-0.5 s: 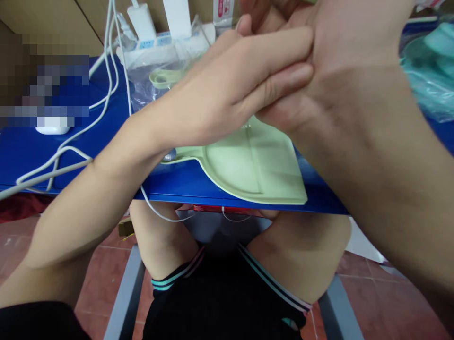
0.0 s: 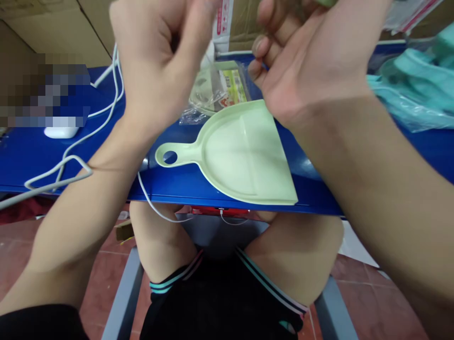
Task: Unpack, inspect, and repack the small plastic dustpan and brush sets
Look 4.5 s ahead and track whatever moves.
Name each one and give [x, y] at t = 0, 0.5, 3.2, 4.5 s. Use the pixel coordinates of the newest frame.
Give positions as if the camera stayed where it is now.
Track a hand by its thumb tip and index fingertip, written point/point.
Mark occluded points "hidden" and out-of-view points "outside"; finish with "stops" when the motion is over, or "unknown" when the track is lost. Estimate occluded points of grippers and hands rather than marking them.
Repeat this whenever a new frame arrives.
light green hand brush with gray bristles: [323, 3] [263, 3] [231, 27] [215, 21]
left hand: outside/[171, 60] outside/[186, 29] outside/[187, 37] outside/[165, 18]
right hand: outside/[268, 2] outside/[246, 12] outside/[223, 13] outside/[213, 16]

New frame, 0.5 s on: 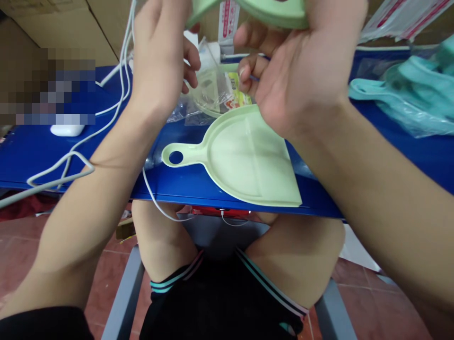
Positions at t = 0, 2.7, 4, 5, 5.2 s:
light green hand brush with gray bristles: [273, 9] [241, 32] [226, 26] [207, 17] [204, 15]
left hand: outside/[196, 32] outside/[199, 40] outside/[178, 22] outside/[154, 23] outside/[152, 19]
right hand: outside/[257, 17] outside/[233, 17] outside/[224, 21] outside/[263, 36] outside/[269, 27]

